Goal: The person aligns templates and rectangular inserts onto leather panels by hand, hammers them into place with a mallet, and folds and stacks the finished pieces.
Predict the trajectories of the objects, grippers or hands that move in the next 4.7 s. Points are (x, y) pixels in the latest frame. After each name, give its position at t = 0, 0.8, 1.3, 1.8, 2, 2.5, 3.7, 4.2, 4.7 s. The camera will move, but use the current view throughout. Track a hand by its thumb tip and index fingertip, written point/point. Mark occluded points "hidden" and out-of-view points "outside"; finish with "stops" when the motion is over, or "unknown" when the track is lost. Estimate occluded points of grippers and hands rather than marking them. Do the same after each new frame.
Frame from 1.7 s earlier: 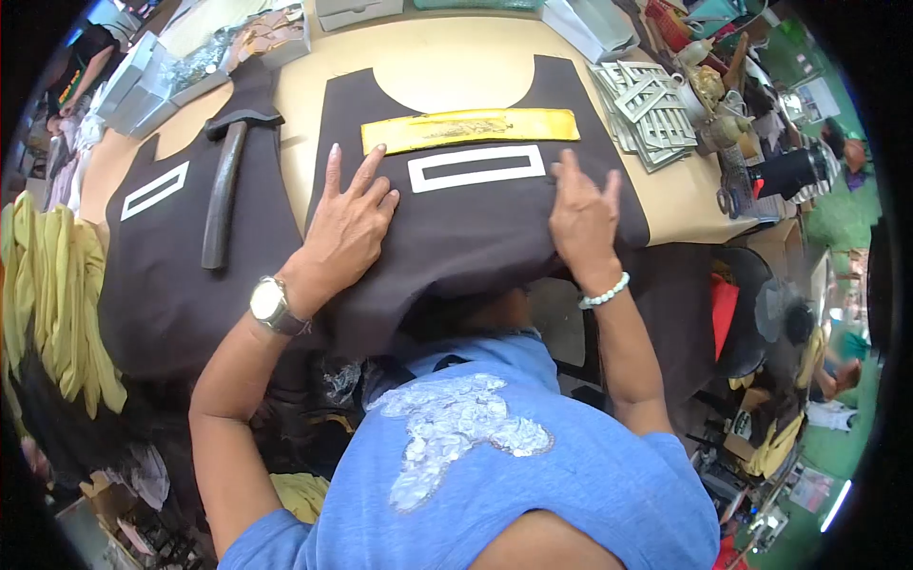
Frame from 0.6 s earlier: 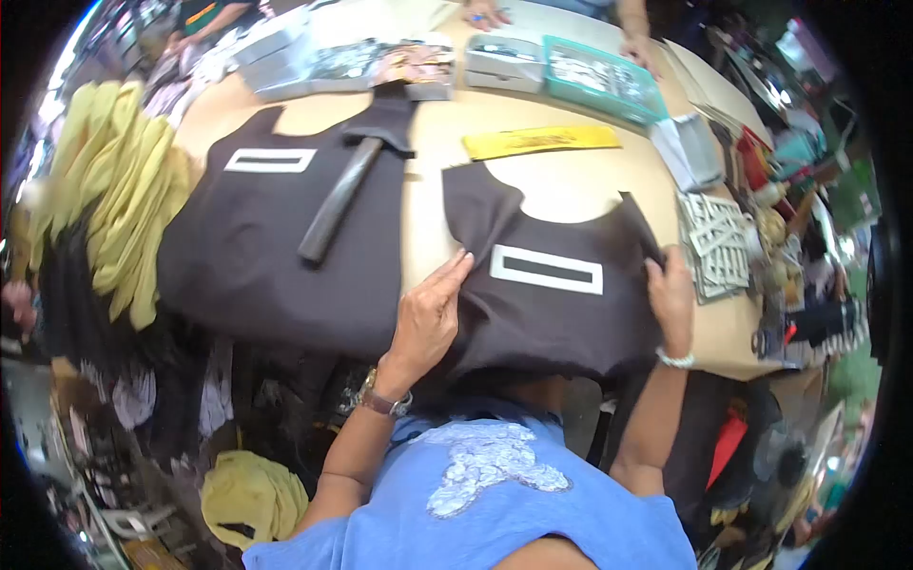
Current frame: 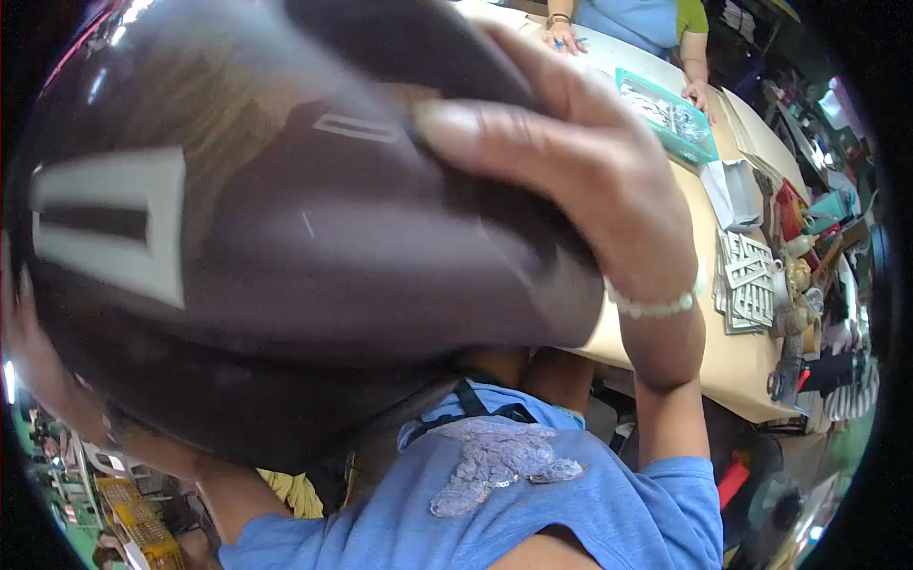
dark brown leather panel: (300, 242) (363, 211) (375, 205) (386, 204) (386, 200) (385, 201) (377, 198) (368, 201) (363, 206)
hammer with dark handle: hidden hidden hidden hidden hidden (538, 140) (423, 159) (403, 178) (382, 175)
right hand: (418, 132)/(387, 55) (464, 119)/(491, 85) (468, 116)/(491, 89) (504, 132)/(511, 110) (482, 141)/(485, 104) (575, 122)/(588, 94) (461, 110)/(466, 78) (441, 123)/(444, 94) (411, 122)/(408, 91)

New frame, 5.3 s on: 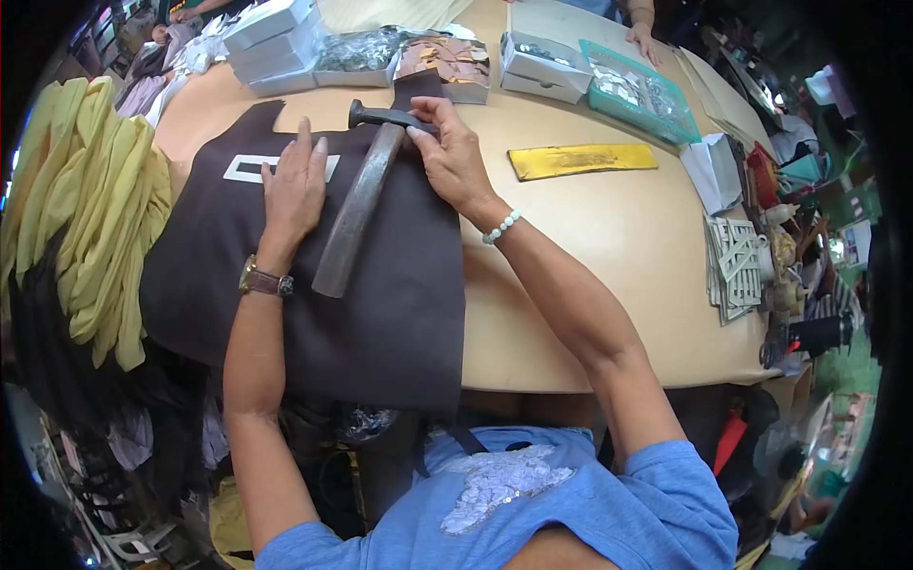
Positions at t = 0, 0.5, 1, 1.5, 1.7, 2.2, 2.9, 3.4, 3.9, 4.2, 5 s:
dark brown leather panel: (307, 271) (365, 291) stops
dark brown leather panel: hidden (670, 448) (670, 448) (670, 448) (670, 448) (684, 448) (710, 323) (609, 287) (583, 293) (596, 300) (574, 294)
yellow template strip: (582, 160) (582, 160) (582, 160) (582, 160) (582, 160) (582, 160) (582, 160) (582, 160) (582, 160) (582, 160) (587, 128)
left hand: (322, 147)/(305, 120) (416, 204)/(409, 130) (658, 360)/(667, 300) (695, 409)/(719, 372) (693, 375)/(707, 340) (650, 373)/(663, 343) (731, 436)/(748, 388) (527, 269)/(522, 237) (593, 340)/(613, 273) (610, 362)/(606, 307) (607, 375)/(595, 322)
right hand: (412, 131)/(413, 105) (559, 243)/(513, 183) (741, 409)/(729, 327) (729, 407)/(723, 391) (695, 404)/(709, 402) (702, 409)/(699, 408) (823, 326)/(831, 317) (637, 222)/(651, 190) (643, 328)/(673, 296) (648, 346)/(677, 318) (619, 141)/(620, 138)

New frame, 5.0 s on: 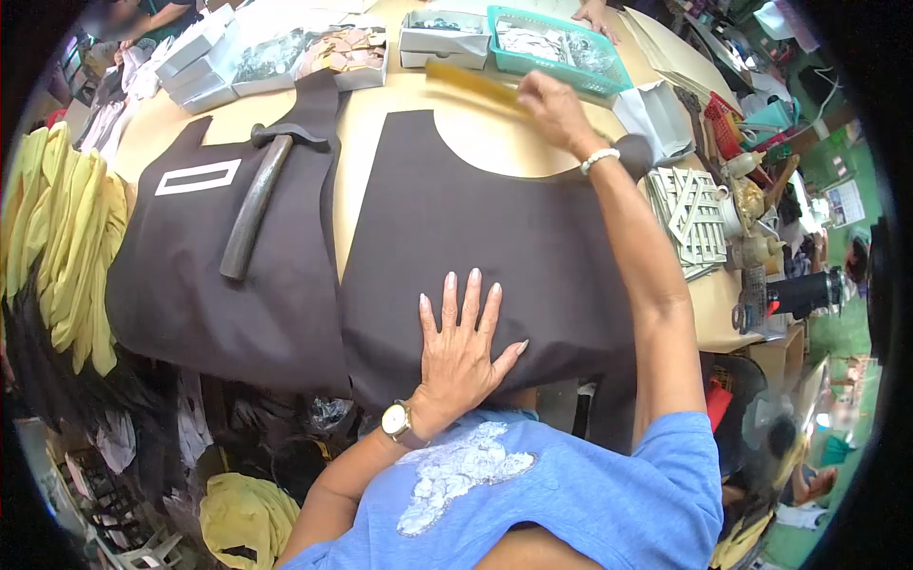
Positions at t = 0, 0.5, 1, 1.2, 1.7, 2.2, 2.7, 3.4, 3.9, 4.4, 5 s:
dark brown leather panel: (492, 264) (505, 279) stops
yellow template strip: (482, 88) (502, 207) (508, 210) (509, 210) (512, 208) (516, 200) stops
left hand: (518, 346)/(495, 289) (522, 342)/(495, 290) (443, 234)/(407, 189) (434, 232)/(398, 190) (426, 236)/(398, 192) (437, 243)/(421, 203) stops
right hand: (519, 95)/(522, 92) (551, 166)/(545, 155) (606, 241)/(623, 218) (620, 233)/(629, 216) (623, 230)/(629, 215) (621, 235)/(627, 213) (619, 234)/(627, 213) (605, 241)/(606, 223) stops

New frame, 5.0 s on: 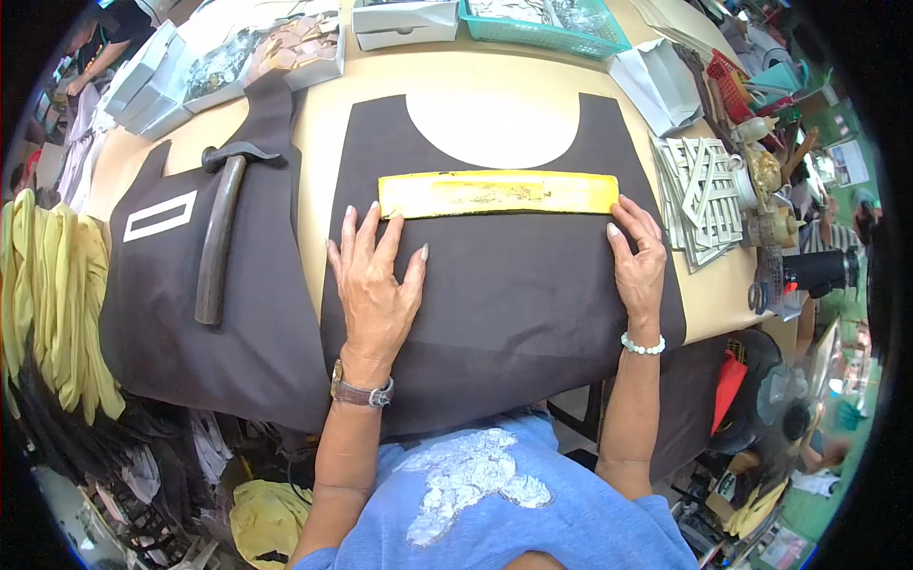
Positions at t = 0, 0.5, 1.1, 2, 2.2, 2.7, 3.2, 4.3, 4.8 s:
white rectangular slotted insert: hidden hidden hidden hidden hidden hidden hidden (712, 188) (516, 234)
left hand: (419, 253)/(398, 214) (419, 253)/(398, 215) (418, 253)/(401, 215) (419, 254)/(401, 217) (420, 253)/(402, 216) (427, 245)/(407, 209) (458, 231)/(454, 201) (436, 187)/(468, 192) (432, 202)/(460, 190)
right hand: (612, 229)/(615, 206) (610, 229)/(614, 206) (612, 229)/(616, 206) (612, 231)/(616, 208) (612, 230)/(615, 208) (609, 223)/(612, 211) (576, 232)/(594, 198) (743, 210)/(751, 194) (584, 229)/(584, 208)

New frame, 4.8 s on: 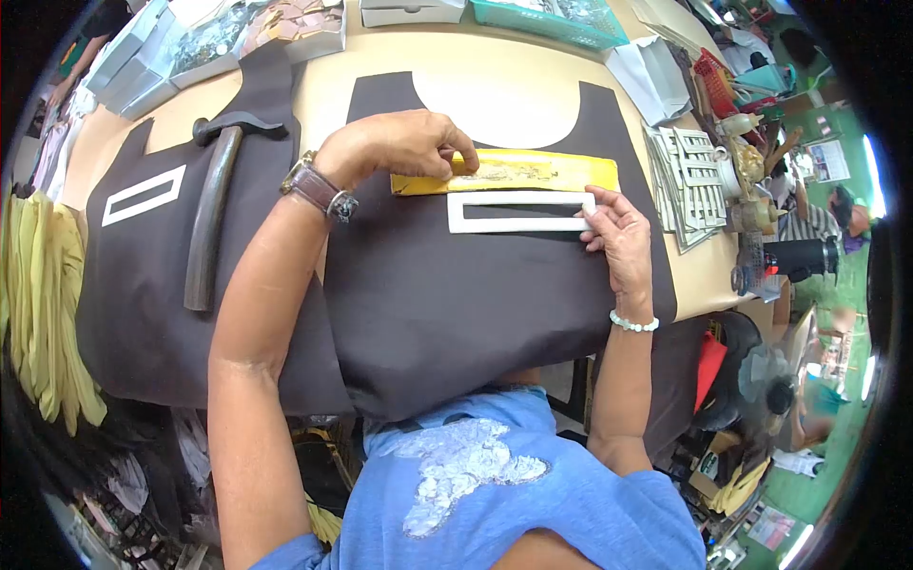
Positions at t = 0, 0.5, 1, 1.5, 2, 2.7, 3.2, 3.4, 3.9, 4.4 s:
left hand: (443, 177)/(469, 167) (445, 207)/(466, 167) (448, 210)/(469, 167) (447, 209)/(471, 165) (450, 210)/(471, 167) (415, 245)/(455, 221) (422, 240)/(462, 219) (420, 237)/(461, 219) unknown
right hand: (587, 208)/(586, 189) (584, 207)/(584, 191) (590, 214)/(601, 192) (587, 212)/(604, 191) (585, 213)/(594, 198) (462, 241)/(461, 194) (575, 226)/(576, 192) (589, 225)/(590, 191) (493, 251)/(485, 226) (569, 256)/(567, 229)

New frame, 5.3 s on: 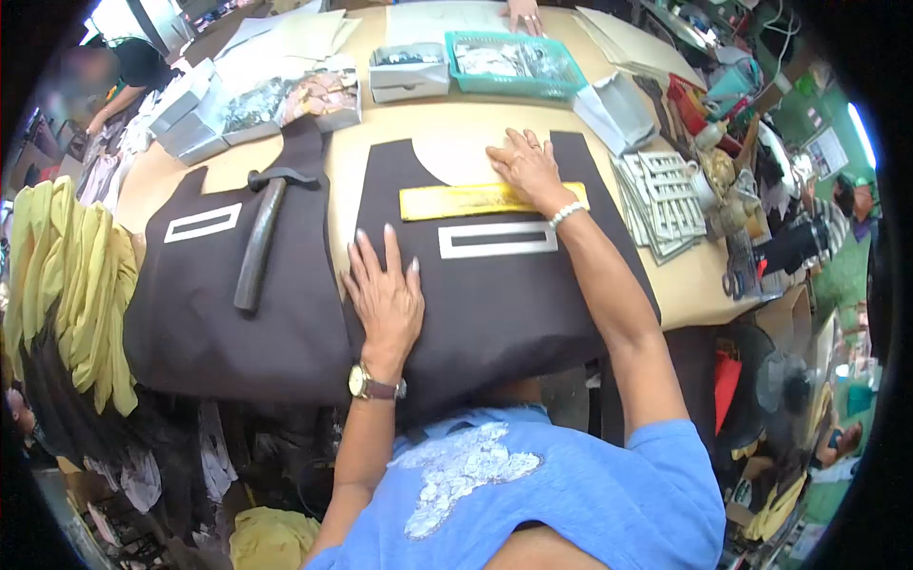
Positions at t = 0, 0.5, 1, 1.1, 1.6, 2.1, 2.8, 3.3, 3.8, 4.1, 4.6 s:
dark brown leather panel: (492, 285) (492, 283) (495, 280) (494, 285) (346, 330) (140, 424) (260, 311) (247, 300) (244, 297) (255, 299) (255, 296)
white rectangular slotted insert: (498, 239) (498, 239) (498, 239) (498, 247) (301, 311) hidden (198, 245) (199, 234) (200, 232) stops
left hand: (413, 265)/(386, 230) (410, 269)/(383, 237) (404, 266)/(378, 242) (405, 269)/(383, 244) (160, 393)/(148, 355) unknown
right hand: (494, 165)/(492, 149) (495, 191)/(485, 153) (554, 180)/(578, 163) (591, 224)/(611, 217) (566, 261)/(561, 184) (89, 456)/(32, 302) (297, 238)/(291, 194) (289, 207)/(290, 166) (289, 197)/(295, 164) (315, 184)/(323, 155) (307, 167)/(306, 132)

